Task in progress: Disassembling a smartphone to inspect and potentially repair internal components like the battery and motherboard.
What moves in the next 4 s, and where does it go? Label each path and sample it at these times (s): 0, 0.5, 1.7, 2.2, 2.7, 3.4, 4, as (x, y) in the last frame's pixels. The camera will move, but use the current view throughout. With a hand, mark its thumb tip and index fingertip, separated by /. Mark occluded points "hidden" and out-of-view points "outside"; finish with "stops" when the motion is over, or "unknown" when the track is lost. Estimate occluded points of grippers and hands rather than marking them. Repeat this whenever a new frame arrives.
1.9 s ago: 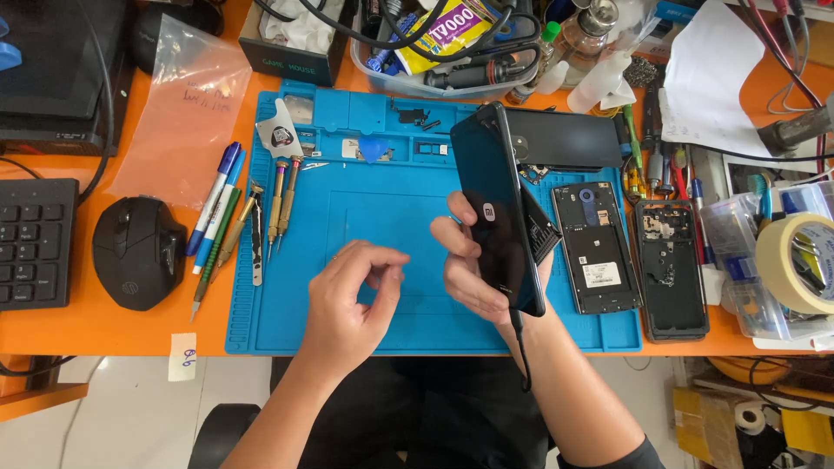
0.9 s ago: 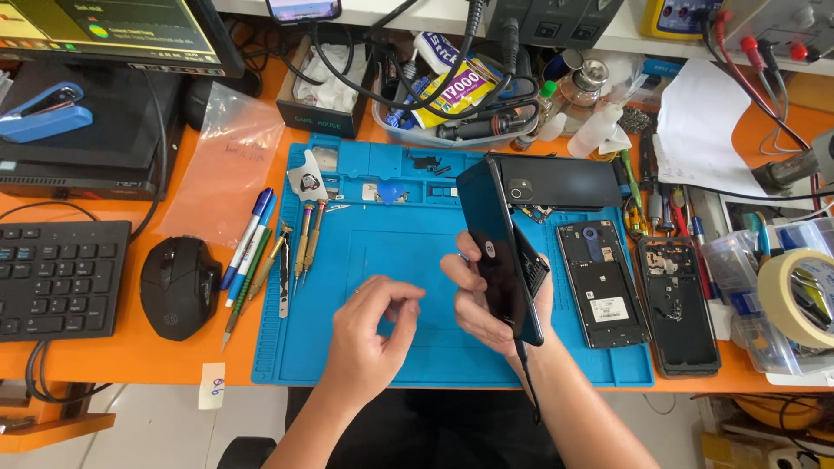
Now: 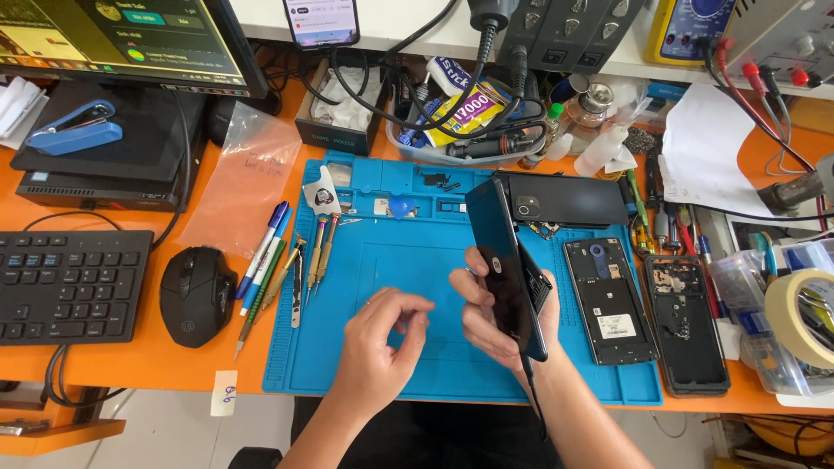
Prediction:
black smartphone with open back: (507, 267) (505, 268) (501, 268) (498, 269) (495, 272) (469, 272) (470, 275)
flat black phone battery: (538, 281) (534, 282) (528, 283) (525, 284) (515, 287) (479, 291) (476, 291)
black charging cable: (533, 391) (531, 391) (528, 392) (526, 393) (523, 394) (498, 394) (493, 394)
right hand: (509, 255)/(491, 279) (507, 259)/(488, 280) (496, 272)/(483, 279) (507, 272)/(483, 279) (496, 284)/(481, 277) (480, 281)/(460, 260) (478, 284)/(460, 262)

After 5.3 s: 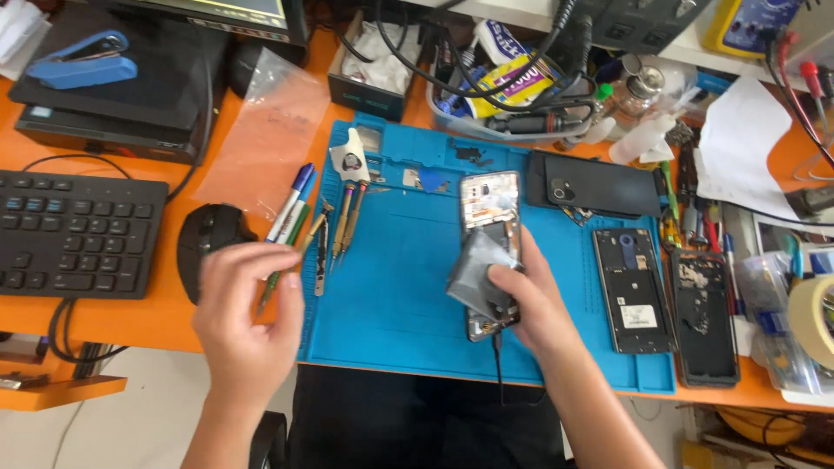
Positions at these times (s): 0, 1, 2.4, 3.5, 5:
black smartphone with open back: (491, 254) (477, 247) (466, 250) (463, 243) (478, 251)
flat black phone battery: (483, 275) (474, 270) (462, 271) (459, 267) (471, 271)
black charging cable: (500, 369) (496, 352) (491, 352) (490, 344) (492, 357)
left hand: (295, 270)/(302, 258) (473, 257)/(466, 217) (463, 261)/(453, 218) (454, 255)/(444, 216) (451, 247)/(440, 214)
right hand: (489, 273)/(497, 218) (470, 264)/(481, 234) (494, 258)/(500, 246) (516, 254)/(518, 260) (472, 267)/(479, 227)

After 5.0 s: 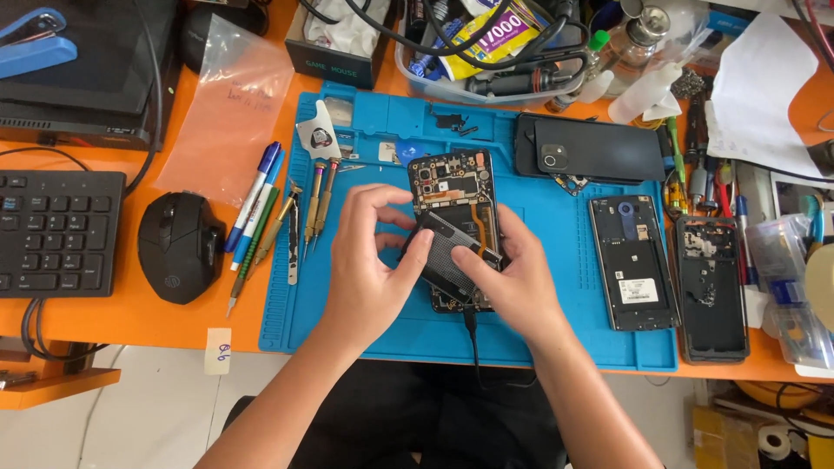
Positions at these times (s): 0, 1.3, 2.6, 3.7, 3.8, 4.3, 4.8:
black smartphone with open back: (457, 231) (520, 204) stops
flat black phone battery: (448, 254) (498, 216) (491, 219) stops
black charging cable: (474, 344) (472, 299) stops
left hand: (423, 230)/(409, 194) (492, 294)/(467, 284) (496, 302)/(466, 294) stops
right hand: (451, 249)/(458, 205) (521, 212)/(529, 181) (512, 214)/(523, 177) stops

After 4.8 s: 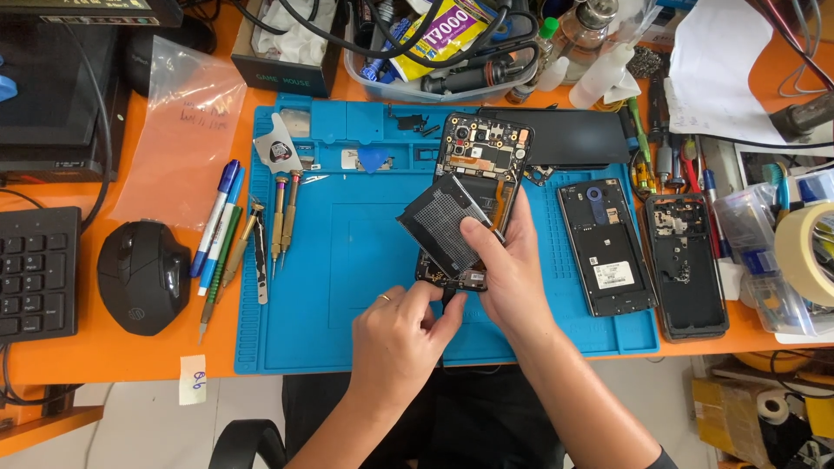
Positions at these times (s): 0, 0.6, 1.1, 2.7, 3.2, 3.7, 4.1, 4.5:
black smartphone with open back: (474, 203) (457, 213) (442, 220) (442, 221) (479, 199) (421, 210) (445, 229) (431, 230)
flat black phone battery: (448, 224) (440, 242) (430, 251) (432, 257) (432, 255) (432, 253) (435, 258) (429, 254)
black charging cable: (447, 300) (445, 332) (448, 332) (448, 333) (450, 338) stops
left hand: (463, 300)/(436, 301) (398, 224)/(382, 182) (418, 166)/(432, 143) (419, 169)/(426, 151) unknown
right hand: (466, 217)/(474, 177) (452, 231)/(456, 187) (439, 241)/(447, 197) (436, 246)/(451, 213) (504, 244)/(481, 192) (454, 251)/(450, 211) (439, 244)/(454, 206) (437, 246)/(443, 207)

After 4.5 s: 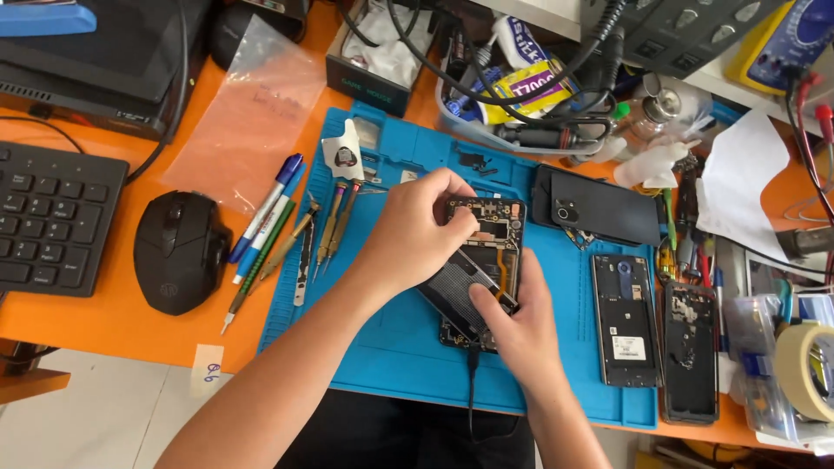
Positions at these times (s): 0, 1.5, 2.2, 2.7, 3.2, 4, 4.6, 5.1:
black smartphone with open back: (480, 271) (513, 252) (531, 267) (521, 270) stops
flat black phone battery: (465, 292) (506, 263) (586, 290) (575, 291) stops
black charging cable: (472, 384) (460, 365) (548, 396) stops
left hand: (466, 218)/(472, 207) (515, 264)/(517, 237) (488, 186)/(492, 190) (486, 181)/(488, 188) (485, 181)/(489, 190) (490, 187)/(499, 188) stops
right hand: (476, 287)/(489, 250) (512, 267)/(501, 234) (542, 246)/(469, 237) (534, 239)/(456, 245) (527, 250)/(453, 250) (522, 258)/(450, 254) (520, 256)/(450, 253) (527, 249)/(449, 251)

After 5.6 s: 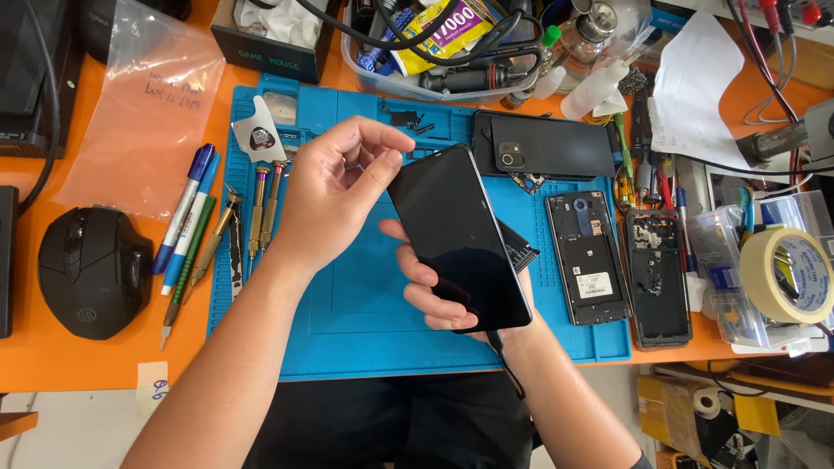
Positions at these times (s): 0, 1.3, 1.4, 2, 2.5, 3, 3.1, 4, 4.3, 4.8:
black smartphone with open back: (460, 238) (459, 244) (458, 245) (458, 245) (457, 246) (457, 246) (457, 247) (455, 215) stops
flat black phone battery: (519, 249) (516, 254) (515, 255) (515, 255) (515, 256) (513, 259) (512, 262) (437, 238) stops
black charging cable: (504, 363) (502, 363) (502, 364) (501, 364) (500, 364) (500, 366) (500, 368) (428, 330) stops
left hand: (401, 152)/(411, 151) (396, 156)/(411, 145) (396, 155)/(411, 146) (396, 155)/(410, 146) (396, 155)/(411, 145) (396, 155)/(410, 145) (396, 154)/(410, 145) (454, 244)/(448, 197) (454, 242)/(447, 201) (453, 248)/(441, 210)
right hand: (449, 224)/(383, 228) (465, 223)/(380, 222) (465, 222)/(380, 220) (466, 218)/(386, 228) (467, 218)/(382, 223) (462, 224)/(383, 223) (464, 228)/(385, 225) (464, 200)/(460, 170) (449, 192)/(459, 160) (453, 191)/(471, 150)

